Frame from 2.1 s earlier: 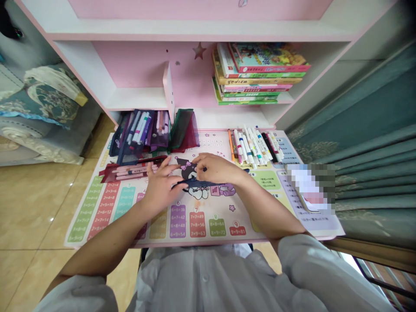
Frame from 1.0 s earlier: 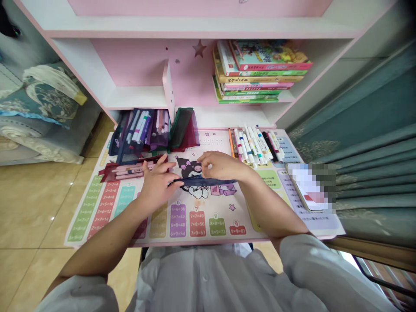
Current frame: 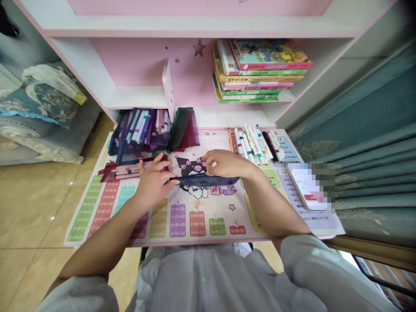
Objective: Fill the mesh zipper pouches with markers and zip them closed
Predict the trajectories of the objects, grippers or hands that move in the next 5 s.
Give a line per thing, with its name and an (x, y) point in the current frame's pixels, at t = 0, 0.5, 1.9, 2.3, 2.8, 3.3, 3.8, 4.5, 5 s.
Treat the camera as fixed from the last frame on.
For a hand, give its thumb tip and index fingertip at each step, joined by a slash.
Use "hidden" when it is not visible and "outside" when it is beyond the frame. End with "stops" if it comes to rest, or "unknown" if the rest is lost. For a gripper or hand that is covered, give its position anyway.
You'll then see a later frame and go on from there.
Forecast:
navy mesh zipper pouch: (204, 180) (202, 179) (201, 176) (201, 176) (201, 175) (200, 173) (200, 170) (197, 166) (205, 174)
left hand: (176, 180)/(177, 181) (174, 179)/(175, 181) (172, 179)/(172, 180) (171, 179)/(172, 181) (171, 179)/(171, 180) (170, 180)/(170, 182) (171, 181)/(169, 184) (180, 182)/(174, 191) (201, 194)/(192, 203)
right hand: (212, 173)/(211, 175) (213, 171)/(213, 174) (220, 167)/(220, 169) (223, 167)/(223, 168) (226, 165)/(224, 165) unknown

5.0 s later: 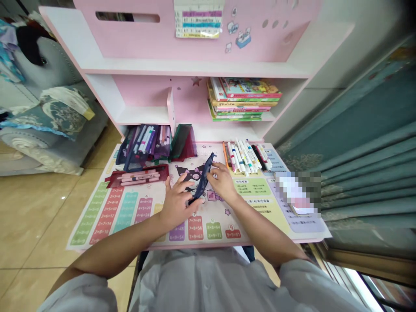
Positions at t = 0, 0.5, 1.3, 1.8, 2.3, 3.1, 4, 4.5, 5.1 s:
navy mesh zipper pouch: (203, 180) (203, 188) stops
white marker with blue band: hidden (233, 155) (233, 155) (227, 154) (213, 160) (200, 183) (199, 190) (199, 190) hidden
white marker with magenta band: hidden hidden hidden hidden hidden (219, 152) (219, 152) (221, 152) (199, 182)
left hand: (199, 197)/(191, 206) (196, 179)/(194, 187) (191, 178)/(189, 187) stops
right hand: (208, 173)/(209, 180) (206, 176)/(208, 182) (237, 160)/(240, 160) (229, 162)/(235, 164) (218, 167)/(220, 175) (201, 186)/(204, 192) (215, 157)/(220, 154) (217, 159)/(219, 157) (199, 187)/(201, 185)

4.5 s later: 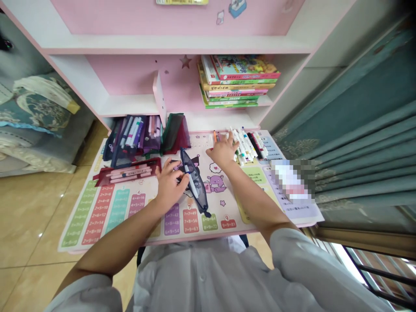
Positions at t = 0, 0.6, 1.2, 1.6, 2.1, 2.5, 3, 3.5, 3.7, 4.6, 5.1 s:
white marker with magenta band: (214, 142) (192, 176) (191, 180) (191, 180) (191, 180) (191, 180) hidden hidden hidden hidden hidden
orange pen: (216, 140) (216, 140) (216, 140) (216, 140) (214, 144) (203, 174) (194, 178) stops
gray pen: hidden hidden hidden hidden hidden (219, 144) (219, 144) (219, 144) (219, 144) (212, 145) (194, 176)
right hand: (210, 150)/(213, 148) (192, 181)/(194, 178) (196, 159)/(198, 161) (217, 146)/(222, 143) (213, 149)/(216, 146) (203, 179)/(207, 184) (193, 182)/(192, 177) (194, 167)/(197, 168) (219, 147)/(220, 144) (210, 150)/(214, 149) (195, 180)/(198, 181)

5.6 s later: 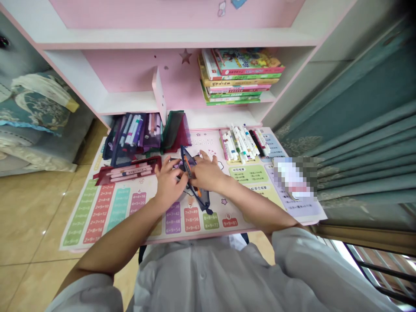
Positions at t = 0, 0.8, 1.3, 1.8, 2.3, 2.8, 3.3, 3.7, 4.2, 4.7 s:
pink pen: (224, 145) (224, 145) (217, 141) (196, 171) (190, 170) (194, 176) stops
white marker with colored band: (227, 146) (227, 146) (227, 146) (227, 146) (227, 146) (227, 146) (210, 148) (200, 162) (193, 176) (193, 182)
right hand: (190, 177)/(192, 176) (224, 147)/(226, 143) (215, 146)/(219, 143) (203, 178)/(206, 183) (191, 177)/(191, 172) (202, 149)/(205, 148) (209, 150)/(213, 147) (197, 161)/(202, 166) (190, 175)/(191, 172) (189, 168)/(192, 171)

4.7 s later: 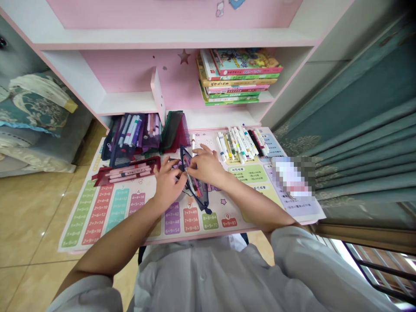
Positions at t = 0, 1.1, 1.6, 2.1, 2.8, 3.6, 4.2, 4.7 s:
white marker with dark band: (193, 144) (198, 148) (196, 169) (192, 175) (195, 177) (195, 177) hidden hidden
white marker with teal band: (221, 149) (221, 149) (221, 149) (221, 149) (218, 147) (216, 146) (194, 168) (189, 170)
right hand: (188, 168)/(191, 171) (195, 155)/(201, 150) (196, 175)/(202, 179) (190, 181)/(189, 166) (212, 148)/(214, 147) (213, 150)/(222, 143) (194, 175)/(198, 174) (189, 178)/(192, 171)

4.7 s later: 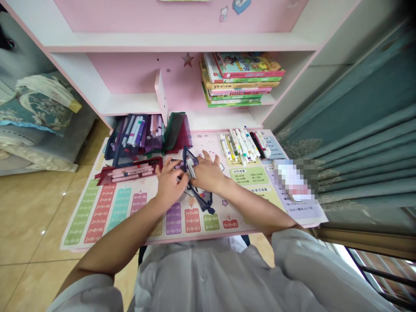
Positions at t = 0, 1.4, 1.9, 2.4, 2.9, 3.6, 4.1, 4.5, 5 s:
navy mesh zipper pouch: (196, 181) (198, 180) (198, 180) (197, 180) (196, 181) (196, 180) (191, 185) (191, 179) (194, 172)
white marker with dark tip: (224, 146) (224, 146) (217, 143) (200, 170) (194, 172) (197, 178) (194, 180) (194, 177) hidden
left hand: (185, 173)/(185, 181) (186, 173)/(185, 181) (186, 173)/(185, 180) (186, 173)/(185, 180) (188, 175)/(186, 180) (184, 176)/(186, 180) (181, 176)/(186, 179) (191, 191)/(181, 182) (171, 175)/(175, 179)
right hand: (191, 179)/(194, 172) (223, 149)/(229, 143) (213, 150)/(220, 145) (199, 177)/(202, 173) (192, 178)/(196, 171) (206, 162)/(197, 155) (210, 158)/(198, 154) (215, 161)/(210, 162) (215, 170)/(217, 169)

